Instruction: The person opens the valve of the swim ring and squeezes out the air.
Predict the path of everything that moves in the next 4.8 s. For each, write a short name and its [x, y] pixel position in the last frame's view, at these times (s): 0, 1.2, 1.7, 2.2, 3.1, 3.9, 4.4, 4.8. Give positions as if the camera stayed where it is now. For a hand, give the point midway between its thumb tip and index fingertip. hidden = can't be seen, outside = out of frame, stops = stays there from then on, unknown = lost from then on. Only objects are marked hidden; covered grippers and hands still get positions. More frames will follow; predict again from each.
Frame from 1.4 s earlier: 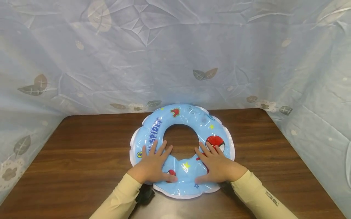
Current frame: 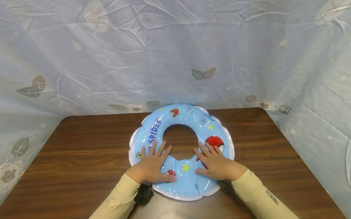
left hand: [173, 161] [173, 161] [173, 162] [173, 162] [179, 167] unknown
right hand: [194, 161] [195, 161] [194, 162] [194, 162] [188, 166] unknown

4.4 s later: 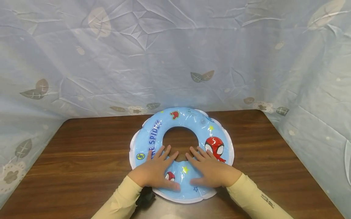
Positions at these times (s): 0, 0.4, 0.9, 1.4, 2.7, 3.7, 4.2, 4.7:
left hand: [178, 167] [171, 156] [170, 159] [170, 160] [172, 156] [173, 156] unknown
right hand: [187, 168] [191, 166] [192, 168] [191, 167] [195, 157] stops

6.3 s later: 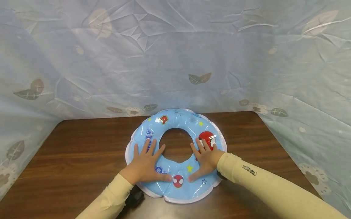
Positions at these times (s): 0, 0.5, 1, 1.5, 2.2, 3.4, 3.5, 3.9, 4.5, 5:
right hand: [190, 160] [190, 161] [189, 160] [184, 166] [185, 166] [183, 161] [184, 161] [185, 162] [188, 163] [190, 163]

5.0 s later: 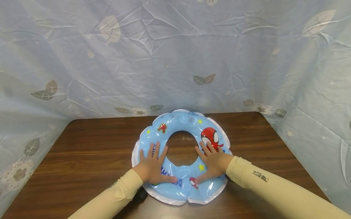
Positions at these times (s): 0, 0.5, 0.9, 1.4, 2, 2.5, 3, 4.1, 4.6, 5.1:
blue Spider-Man inflatable swim ring: [182, 156] [184, 160] [184, 160] [186, 161] [186, 161] [186, 158] [186, 160] stops
left hand: [171, 161] [176, 168] [177, 167] [174, 151] [174, 150] [174, 151] [174, 150] [182, 139] stops
right hand: [195, 163] [199, 163] [200, 162] [199, 152] unknown

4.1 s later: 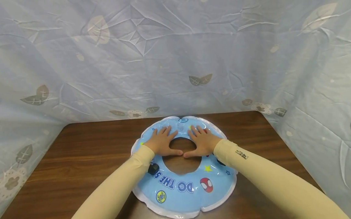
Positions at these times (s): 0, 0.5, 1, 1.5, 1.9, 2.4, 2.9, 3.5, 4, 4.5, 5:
left hand: [179, 141] [180, 139] [179, 139] [174, 152] [169, 168] [170, 169] unknown
right hand: [186, 142] [186, 141] [188, 138] [192, 149] unknown

